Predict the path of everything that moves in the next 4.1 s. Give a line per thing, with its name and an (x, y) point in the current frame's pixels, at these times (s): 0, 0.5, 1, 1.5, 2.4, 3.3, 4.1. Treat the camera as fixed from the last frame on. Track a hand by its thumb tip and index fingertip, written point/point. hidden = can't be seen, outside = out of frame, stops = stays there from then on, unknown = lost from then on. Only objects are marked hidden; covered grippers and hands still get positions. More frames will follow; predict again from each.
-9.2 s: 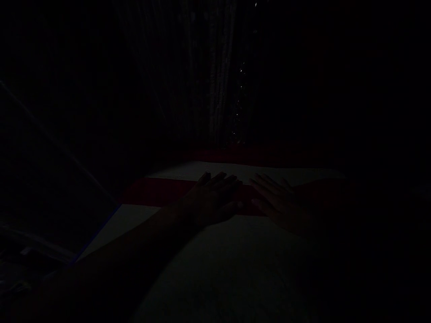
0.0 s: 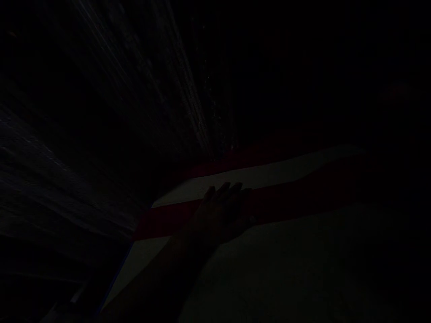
red cloth strip: (255, 205) (257, 210) (254, 226) (258, 213) (244, 214) stops
left hand: (260, 224)/(251, 192) (260, 225)/(251, 192) (265, 237)/(258, 198) (262, 217)/(255, 190) unknown

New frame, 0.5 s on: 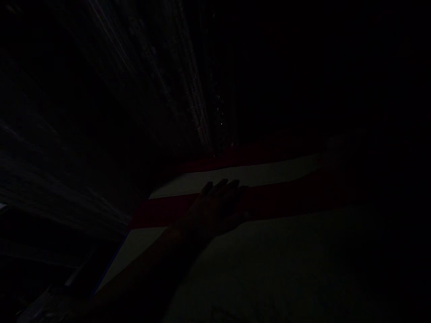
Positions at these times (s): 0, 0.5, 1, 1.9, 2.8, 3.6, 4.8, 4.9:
red cloth strip: (251, 203) (246, 217) (251, 205) (238, 207) stops
left hand: (252, 218)/(247, 187) (256, 228)/(252, 193) (255, 210)/(250, 185) unknown

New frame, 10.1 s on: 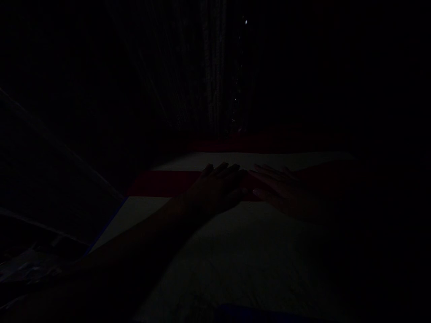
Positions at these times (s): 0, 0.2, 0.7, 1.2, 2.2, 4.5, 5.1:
red cloth strip: (246, 186) (247, 186) (246, 186) (247, 186) (249, 186) (245, 185) (269, 184)

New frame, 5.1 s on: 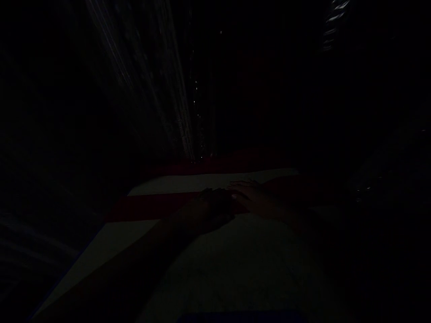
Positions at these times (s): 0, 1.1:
red cloth strip: (229, 203) (220, 204)
left hand: (231, 219)/(236, 199) (224, 213)/(225, 209)
right hand: (232, 195)/(225, 190) (229, 204)/(222, 192)

